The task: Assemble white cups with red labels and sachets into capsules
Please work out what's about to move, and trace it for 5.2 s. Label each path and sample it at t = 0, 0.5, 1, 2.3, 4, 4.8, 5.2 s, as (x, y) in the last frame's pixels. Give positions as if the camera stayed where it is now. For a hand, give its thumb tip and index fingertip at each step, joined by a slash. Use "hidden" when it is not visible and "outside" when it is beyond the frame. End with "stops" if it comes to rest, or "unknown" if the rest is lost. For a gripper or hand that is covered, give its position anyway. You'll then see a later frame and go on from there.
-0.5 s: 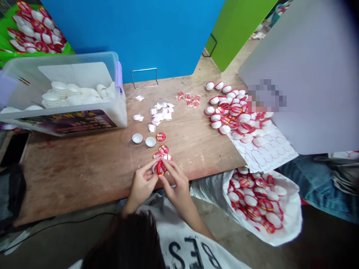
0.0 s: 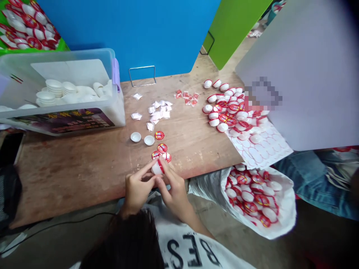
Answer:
white plastic cup: (158, 168) (158, 169) (160, 168) (165, 168) (244, 115) hidden hidden
white plastic cup: hidden hidden hidden hidden (152, 166) (139, 163) (131, 161)
red label lid: (161, 166) (162, 167) (163, 165) (167, 163) (250, 110) hidden hidden
left hand: (158, 175)/(155, 160) (159, 175)/(155, 162) (160, 175)/(159, 160) (164, 174)/(162, 159) (155, 169)/(155, 162) (144, 164)/(142, 158) (136, 161)/(135, 157)
right hand: (158, 180)/(159, 158) (160, 175)/(158, 159) (159, 178)/(161, 158) (161, 173)/(162, 161) (243, 109)/(246, 108) (160, 135)/(158, 129) (166, 118)/(163, 115)

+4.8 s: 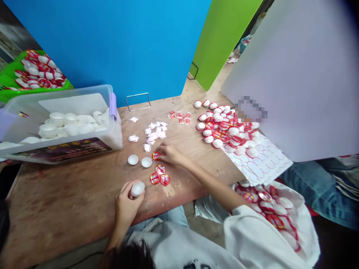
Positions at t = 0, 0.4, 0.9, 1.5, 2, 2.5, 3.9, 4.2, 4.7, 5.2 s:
white plastic cup: (137, 189) (128, 188) (127, 186) (130, 185) (149, 184) (151, 191) (152, 194) (156, 194) (157, 192) (156, 196)
red label lid: (160, 170) (160, 170) (160, 170) (160, 170) (160, 170) (160, 170) (153, 191) (156, 190) (157, 181) (156, 184)
small red and white sachets: hidden (164, 135) (168, 129) (185, 121) (156, 170) (151, 190) hidden hidden hidden hidden
left hand: (142, 190)/(140, 184) (134, 188)/(133, 183) (133, 186)/(129, 180) (136, 185)/(132, 179) (156, 187)/(151, 175) (155, 189)/(156, 177) (153, 198)/(155, 177) (156, 195)/(154, 178) unknown
right hand: (158, 156)/(156, 151) (163, 140)/(160, 136) (168, 132)/(166, 133) (186, 123)/(183, 121) (154, 176)/(156, 165) (157, 189)/(149, 186) (155, 201)/(149, 184) (157, 203)/(155, 185) (156, 202)/(152, 186) (153, 210)/(154, 189)

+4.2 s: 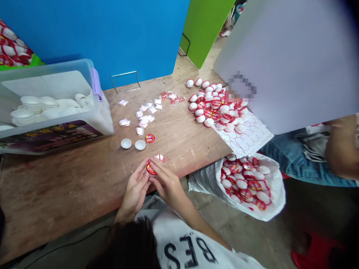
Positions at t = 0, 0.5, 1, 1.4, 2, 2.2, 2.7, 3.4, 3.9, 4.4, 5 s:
white plastic cup: (151, 170) (152, 169) (152, 173) (154, 174) (158, 178) (159, 176) (193, 132) (222, 102) hidden hidden hidden
white plastic cup: (126, 143) (126, 143) (126, 143) (126, 143) (126, 143) (126, 143) (126, 143) (126, 143) (128, 143) (130, 142) (136, 145)
white plastic cup: (140, 145) (140, 145) (140, 145) (140, 145) (140, 145) (140, 145) (140, 145) (140, 145) (138, 147) (139, 148) (141, 154)
red label lid: (151, 168) (152, 160) (151, 163) (151, 166) (156, 173) (158, 171) (193, 129) (223, 100) hidden hidden hidden
small red and white sachets: hidden hidden hidden hidden hidden hidden hidden hidden hidden (151, 117) (171, 101)
right hand: (153, 179)/(149, 162) (151, 178)/(147, 164) (149, 184)/(149, 166) (152, 184)/(152, 169) (155, 181)/(153, 171) (153, 181)/(153, 169) (192, 136)/(194, 128) (217, 100)/(219, 95) (154, 133)/(151, 133) (152, 120)/(152, 121) (173, 102)/(172, 100)

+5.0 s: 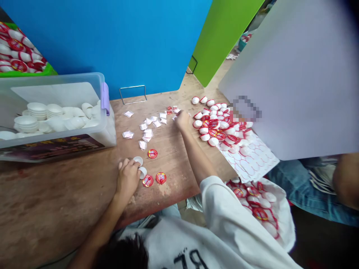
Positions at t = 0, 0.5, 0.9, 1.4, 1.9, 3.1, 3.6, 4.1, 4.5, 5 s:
white plastic cup: (137, 161) (138, 167) (136, 170) (135, 167) (132, 177) (190, 179) (197, 186) (205, 193) (201, 211) (177, 214)
white plastic cup: (142, 173) (139, 179) stops
red label lid: (153, 153) (153, 153) (153, 153) (153, 153) (153, 153) (180, 176) (183, 178) (187, 180) (189, 187) (173, 191)
small red and white sachets: (176, 117) (153, 153) (137, 168) (136, 165) (131, 175) hidden hidden hidden hidden hidden
left hand: (138, 169)/(141, 169) (134, 179)/(135, 168) (141, 179)/(132, 168) (138, 169)/(135, 161) (135, 175)/(131, 168) (188, 181)/(183, 165) unknown
right hand: (178, 118)/(177, 116) (153, 152)/(152, 149) (140, 167)/(138, 167) (138, 167)/(143, 164) (146, 168)/(140, 163) (189, 189)/(192, 170) unknown

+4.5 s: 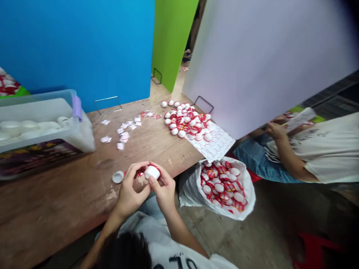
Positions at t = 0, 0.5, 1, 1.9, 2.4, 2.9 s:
white plastic cup: (152, 173) (136, 178) (132, 182) (134, 180) (132, 179) (168, 144)
red label lid: (154, 167) (139, 173) (135, 175) (136, 176) (134, 174) (171, 143)
left hand: (150, 181)/(147, 164) (133, 179)/(140, 177) (132, 181)/(138, 181) (132, 176)/(140, 176) (133, 174)/(140, 172) (121, 173)/(118, 167)
right hand: (148, 177)/(149, 164) (132, 185)/(132, 170) (129, 189)/(128, 173) (130, 187)/(128, 170) (134, 179)/(129, 171) (165, 147)/(169, 141)

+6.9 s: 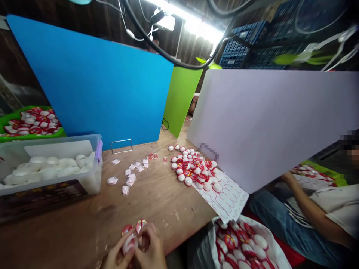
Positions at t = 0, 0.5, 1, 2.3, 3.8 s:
white plastic cup: (130, 244) (107, 246) (115, 244) (129, 238) (142, 233)
red label lid: (141, 226) (142, 228) (139, 235) (134, 234) (144, 227)
small red and white sachets: (131, 244) (108, 246) (116, 244) hidden hidden
left hand: (133, 243)/(137, 233) (114, 236)/(116, 235) (119, 235)/(123, 231) (129, 240)/(127, 232) (128, 236)/(132, 258)
right hand: (131, 243)/(135, 241) (143, 234)/(142, 220) (136, 244)/(134, 223) (127, 258)/(131, 229) (145, 238)/(138, 226)

